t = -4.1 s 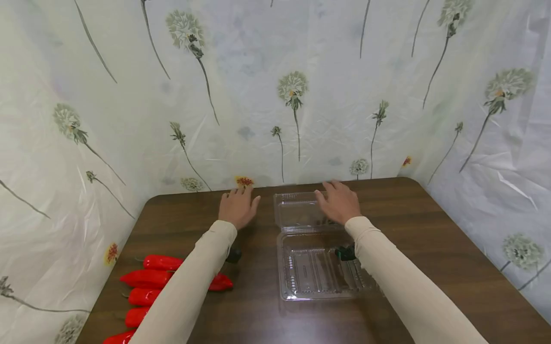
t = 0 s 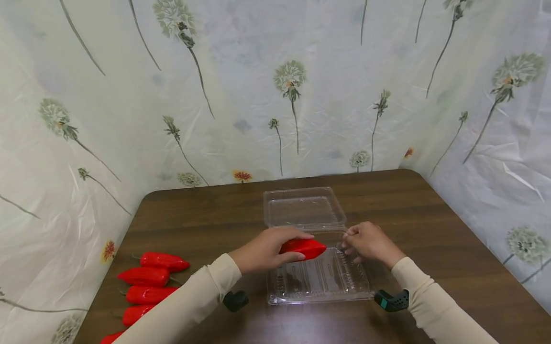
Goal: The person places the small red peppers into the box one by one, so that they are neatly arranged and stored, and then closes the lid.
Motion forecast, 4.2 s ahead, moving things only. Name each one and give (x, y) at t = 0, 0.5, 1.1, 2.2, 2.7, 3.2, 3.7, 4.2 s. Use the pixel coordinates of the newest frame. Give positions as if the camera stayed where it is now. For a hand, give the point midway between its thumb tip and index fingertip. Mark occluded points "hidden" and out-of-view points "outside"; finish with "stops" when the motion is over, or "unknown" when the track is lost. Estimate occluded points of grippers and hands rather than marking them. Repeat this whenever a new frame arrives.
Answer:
small red pepper: (302, 249) (315, 249) (323, 251) (317, 257) stops
left hand: (318, 245) (330, 246) (335, 247) (311, 251) (252, 245) (194, 248) (187, 255) (189, 259)

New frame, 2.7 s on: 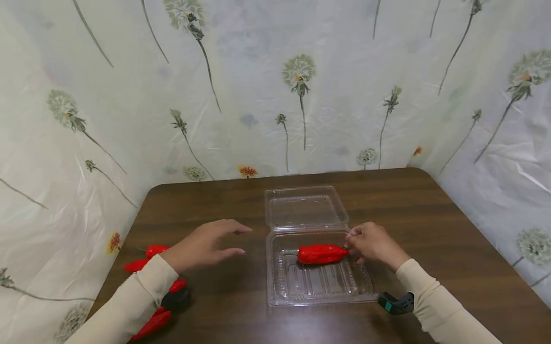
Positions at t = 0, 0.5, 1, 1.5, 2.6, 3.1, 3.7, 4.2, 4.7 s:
small red pepper: (159, 251) (159, 251) (174, 257) (176, 253) (201, 249) (219, 252) (239, 253) (265, 251) (291, 254)
left hand: (258, 241) (200, 243) (192, 250) (195, 254) (220, 250) (237, 252) (255, 255) (278, 252) (304, 256)

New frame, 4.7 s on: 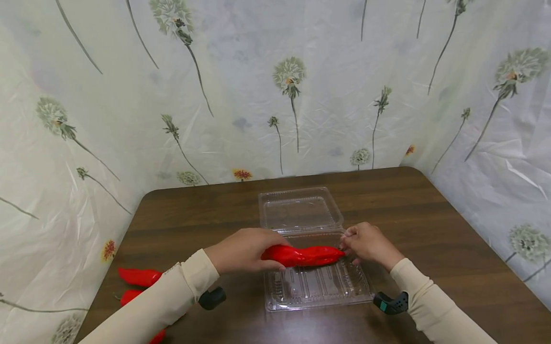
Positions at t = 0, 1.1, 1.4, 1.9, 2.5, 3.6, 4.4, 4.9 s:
small red pepper: (282, 256) (321, 265) (325, 266) (330, 265) (328, 265) (317, 267) stops
left hand: (297, 257) (330, 265) (332, 266) (336, 267) (336, 263) (310, 256) (275, 245) (256, 246)

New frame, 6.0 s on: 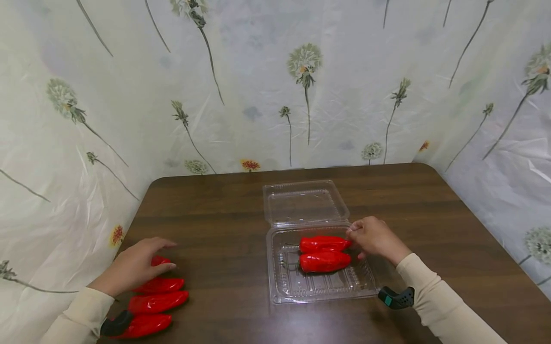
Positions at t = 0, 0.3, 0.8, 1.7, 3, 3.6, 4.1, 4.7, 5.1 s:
small red pepper: (158, 262) (158, 262) (156, 261) (161, 252) (234, 235) (270, 240) (305, 254) (328, 272) (332, 275)
left hand: (191, 253) (181, 257) (181, 259) (186, 252) (253, 237) (288, 242) (323, 258) (342, 274) (342, 278)

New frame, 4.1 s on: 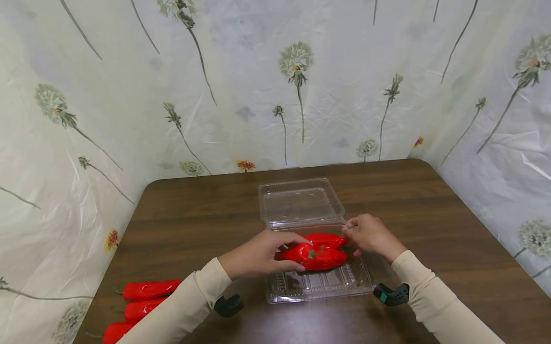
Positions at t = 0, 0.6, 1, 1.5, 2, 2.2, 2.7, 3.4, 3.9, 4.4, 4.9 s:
small red pepper: (297, 254) (321, 271) (325, 274) (327, 274) (327, 275) (326, 279) (321, 279) (314, 280) stops
left hand: (317, 257) (338, 273) (338, 276) (341, 276) (341, 275) (342, 274) (339, 272) (326, 273) (307, 266) (269, 259) (229, 260)

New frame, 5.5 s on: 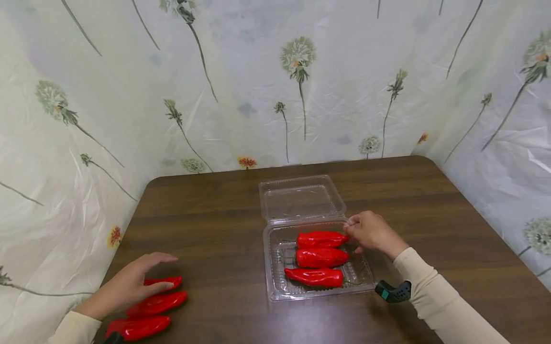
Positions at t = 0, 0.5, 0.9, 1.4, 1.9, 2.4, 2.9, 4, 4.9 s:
small red pepper: (159, 284) (157, 285) (158, 282) (162, 276) (162, 270) (174, 262) (196, 252) (259, 239) (313, 242)
left hand: (191, 269) (183, 277) (184, 277) (185, 276) (187, 271) (199, 263) (220, 252) (274, 241) (323, 245)

